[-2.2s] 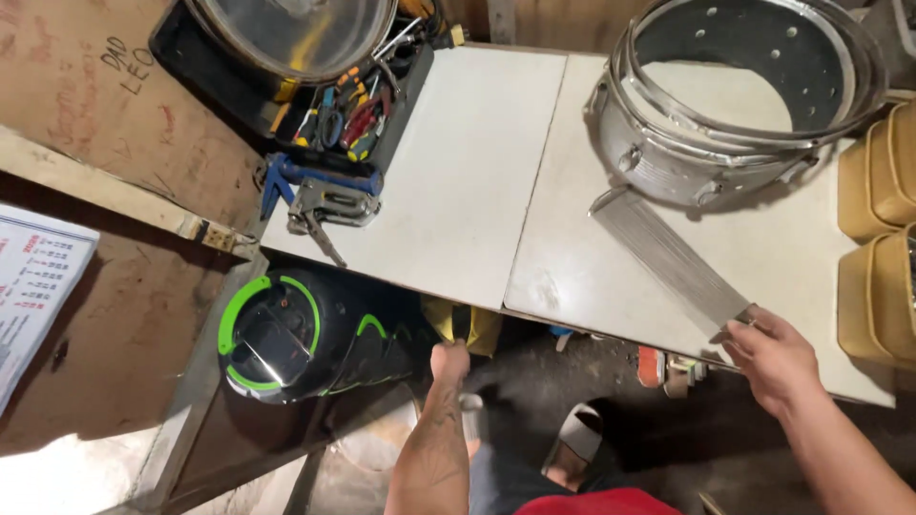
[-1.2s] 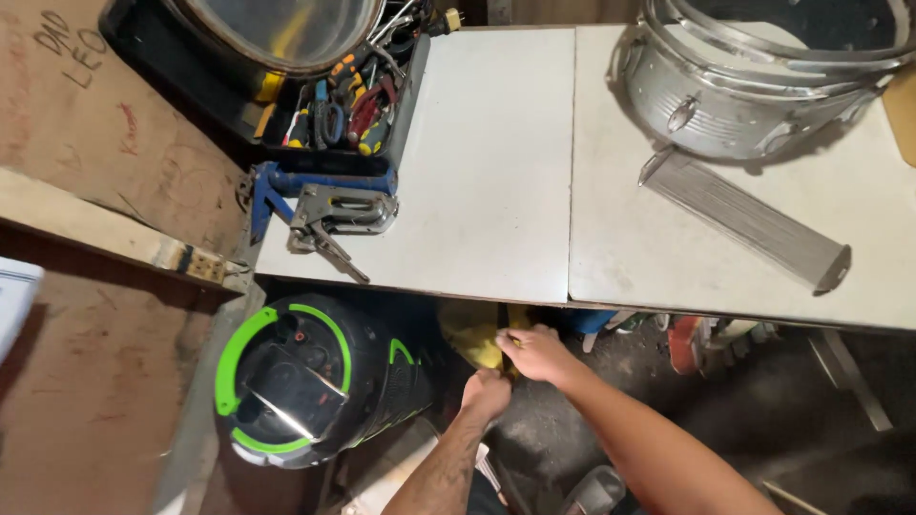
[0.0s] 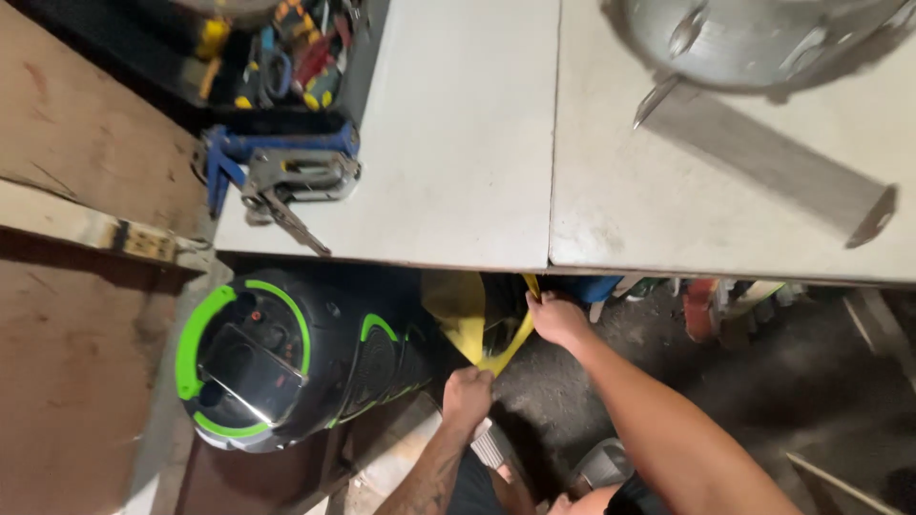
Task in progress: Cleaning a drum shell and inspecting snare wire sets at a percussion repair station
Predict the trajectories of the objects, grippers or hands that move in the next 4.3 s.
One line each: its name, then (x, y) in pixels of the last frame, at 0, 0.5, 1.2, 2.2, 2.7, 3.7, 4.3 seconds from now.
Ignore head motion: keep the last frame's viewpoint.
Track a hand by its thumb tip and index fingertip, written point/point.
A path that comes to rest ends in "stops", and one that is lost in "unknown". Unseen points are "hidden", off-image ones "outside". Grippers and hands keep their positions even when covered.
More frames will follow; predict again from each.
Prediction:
yellow tote bag: (479, 315) (622, 451) hidden (498, 16) (487, 30) (503, 28) (477, 47)
folded dark gray sheet: hidden hidden hidden outside outside (553, 110) hidden
left hand: (487, 378)/(484, 393) (596, 507)/(592, 509) unknown
right hand: (532, 310)/(533, 297) (625, 363)/(650, 391) unknown

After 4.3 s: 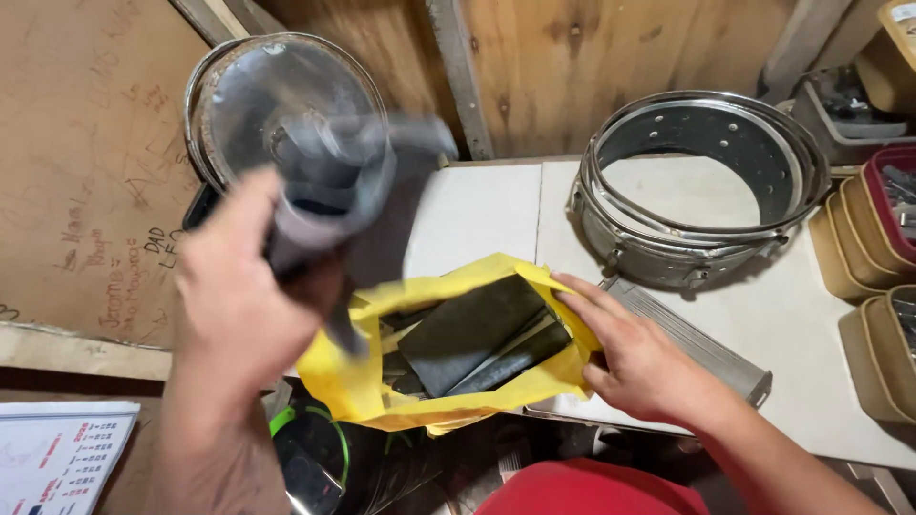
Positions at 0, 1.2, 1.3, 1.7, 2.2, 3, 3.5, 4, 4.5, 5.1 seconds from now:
yellow tote bag: (451, 346) (454, 340) (454, 339) (451, 337) (452, 339) (465, 340) (469, 342) (467, 341) (456, 346) (451, 336)
folded dark gray sheet: (343, 207) (513, 217) stops
folded dark gray sheet: (469, 336) (505, 342) (501, 361) (395, 210) (460, 217) stops
twisted snare wire set tied in the middle: hidden hidden hidden hidden hidden hidden hidden hidden (476, 314) (519, 365)
left hand: (354, 252)/(333, 182) (476, 340)/(464, 340) (469, 355)/(458, 350) (326, 255)/(325, 202) (455, 287)/(472, 294) (544, 362)/(535, 309) (541, 345)/(542, 344) (515, 354)/(515, 361) (497, 349)/(466, 335) (496, 380)/(483, 376)
right hand: (598, 374)/(552, 291) (595, 371)/(550, 288) (593, 365)/(552, 284) (587, 363)/(555, 282) (591, 364)/(552, 276) (614, 368)/(572, 285) (624, 376)/(582, 293) (616, 376)/(577, 293) (603, 381)/(560, 298) (598, 378)/(557, 297)

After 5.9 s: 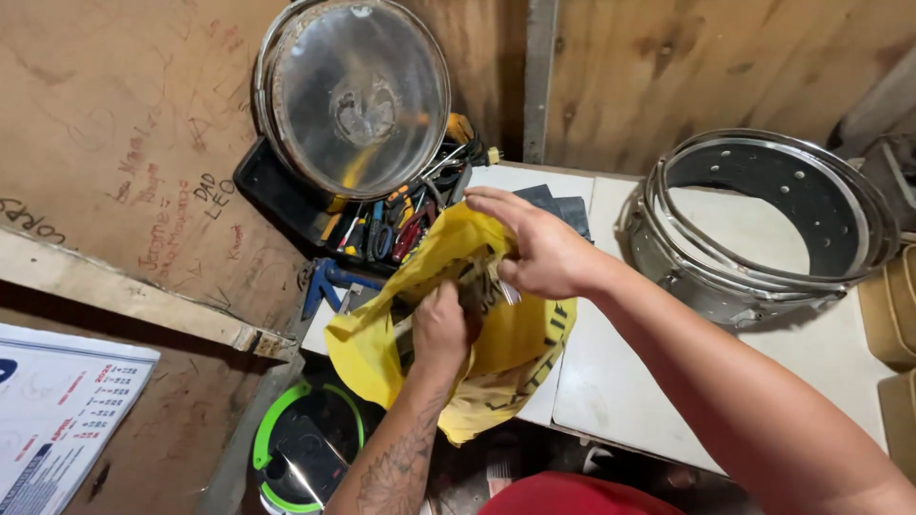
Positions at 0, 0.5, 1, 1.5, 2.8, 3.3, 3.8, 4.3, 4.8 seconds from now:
wide snare wire set with dark end plates: (820, 375) (820, 375) (820, 375) (820, 375) (820, 375) (766, 362) (732, 354) (709, 349) (715, 367)
yellow tote bag: (458, 326) (457, 326) (459, 337) (483, 360) (478, 345) (417, 320) (390, 319) (366, 321) (366, 321)
twisted snare wire set tied in the middle: (479, 293) (331, 231) (361, 357) (284, 369) (321, 368) (260, 334) (229, 363) (441, 351) (612, 341)
left hand: (461, 300)/(454, 303) (368, 231)/(361, 251) (399, 389)/(394, 349) (348, 378)/(312, 354) (343, 314)/(332, 320) (290, 293)/(286, 294) (254, 303)/(234, 314) unknown
right hand: (512, 264)/(466, 199) (543, 288)/(514, 237) (578, 359)/(535, 289) (620, 424)/(571, 333) (606, 363)/(567, 271) (512, 264)/(488, 180) (525, 251)/(512, 177) (738, 390)/(748, 359) (738, 435)/(742, 410)

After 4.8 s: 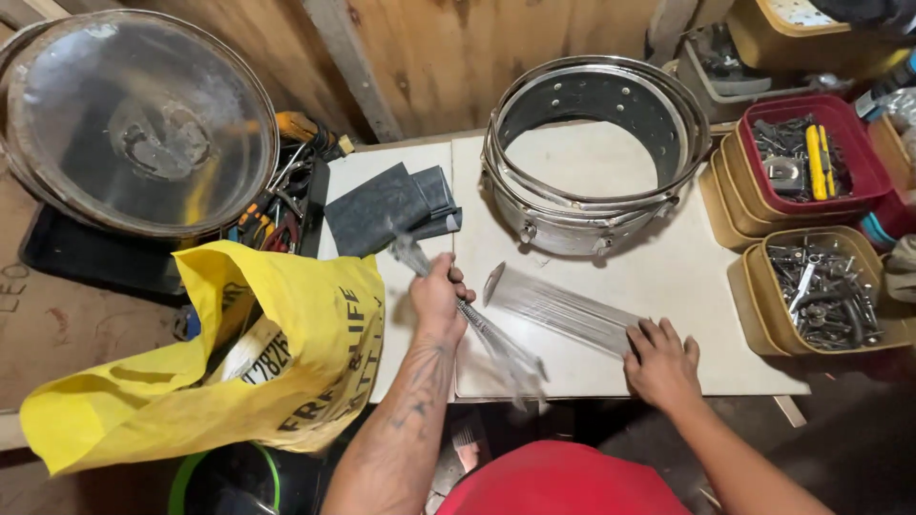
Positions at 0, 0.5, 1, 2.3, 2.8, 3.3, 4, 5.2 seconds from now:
wide snare wire set with dark end plates: (565, 312) (598, 303) stops
twisted snare wire set tied in the middle: (469, 315) (504, 342) stops
narrow snare wire set: hidden (488, 358) (479, 365) (471, 378) (499, 324) (447, 358) (436, 360) (462, 337)
left hand: (447, 255)/(452, 259) (449, 331)/(435, 334) (471, 368)/(462, 369) (451, 335)/(451, 338) (460, 328)/(457, 332) (439, 384)/(430, 383) (427, 378)/(421, 379) (500, 347)/(481, 321)
right hand: (628, 353)/(629, 328) (629, 335)/(628, 312) (627, 336)/(634, 311) (531, 348)/(520, 349) (546, 348)/(543, 329) (559, 341)/(553, 313) (559, 339)/(565, 333) (578, 384)/(577, 357)

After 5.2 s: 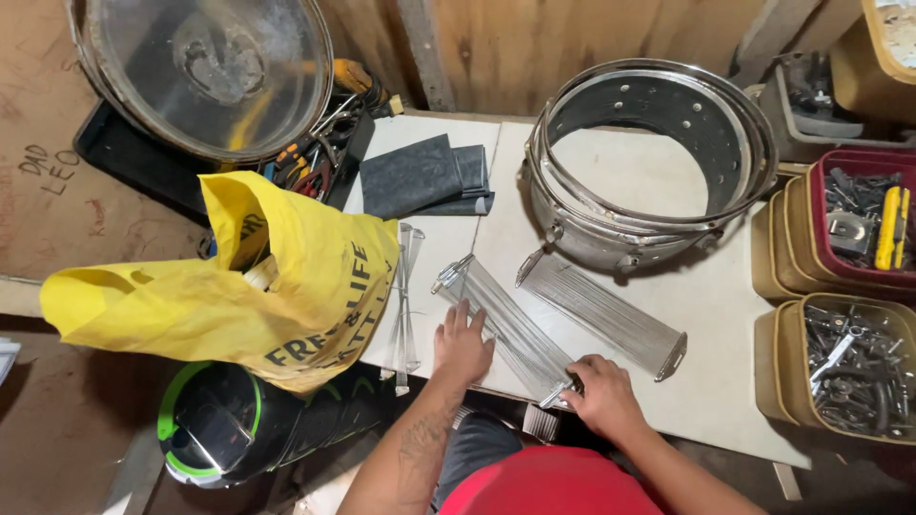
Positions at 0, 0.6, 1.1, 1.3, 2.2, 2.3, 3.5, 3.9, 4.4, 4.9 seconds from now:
snare wire set with chrome end plates: (515, 326) (533, 312) (560, 324) (567, 326) (614, 325) stops
wire mesh strip: hidden hidden hidden hidden (510, 329) (510, 329) (521, 317) (530, 326) (549, 313) (532, 299)
left hand: (494, 337)/(482, 307) (450, 322)/(430, 294) (439, 280)/(439, 283) (445, 277)/(444, 280) (450, 324)/(440, 318) (448, 328)/(439, 323) (429, 271)/(436, 266) (440, 254)/(437, 242) (429, 245)/(437, 236) (383, 228)/(395, 224)
right hand: (564, 393)/(569, 366) (613, 335)/(602, 324) (668, 346)/(661, 327) (680, 348)/(677, 333) (676, 355)/(696, 346) (667, 366)/(692, 349) (613, 371)/(594, 385) (626, 385)/(610, 386) (682, 365)/(669, 355) (718, 352)/(694, 338)

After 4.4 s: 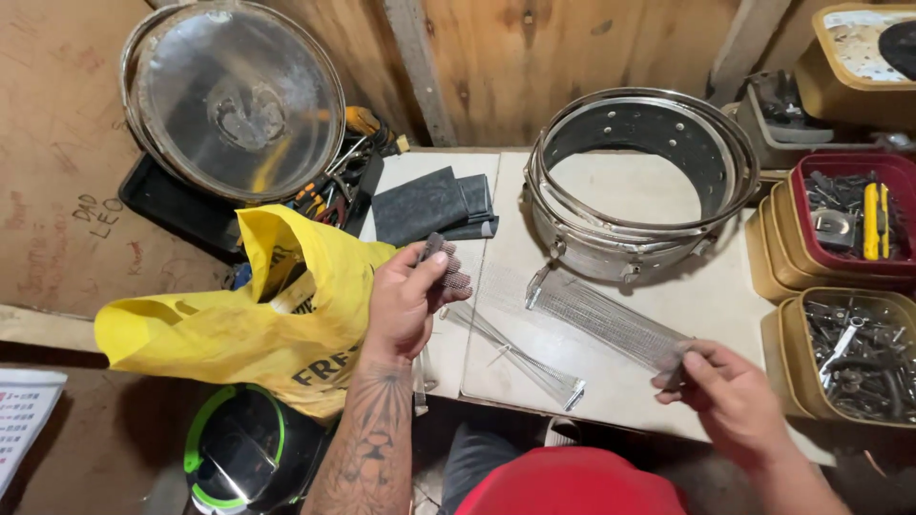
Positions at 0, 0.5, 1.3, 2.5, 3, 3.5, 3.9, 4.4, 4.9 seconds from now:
wire mesh strip: (558, 318) (541, 302) (557, 311) (531, 272) (522, 260) (518, 259) (522, 273) stops
left hand: (443, 256)/(450, 248) (401, 243)/(412, 239) (396, 248)/(418, 237) (437, 112)/(440, 93) (450, 92)/(455, 82) (443, 81)/(448, 70) (470, 113)/(463, 106) (468, 119)/(433, 105) (460, 112)/(428, 116)
right hand: (690, 360)/(677, 352) (718, 336)/(695, 326) (723, 355)/(709, 337) (625, 423)/(630, 399) (616, 424)/(618, 396) (618, 442)/(615, 403) (575, 425)/(579, 430) (579, 415)/(588, 428) (571, 416)/(586, 430)

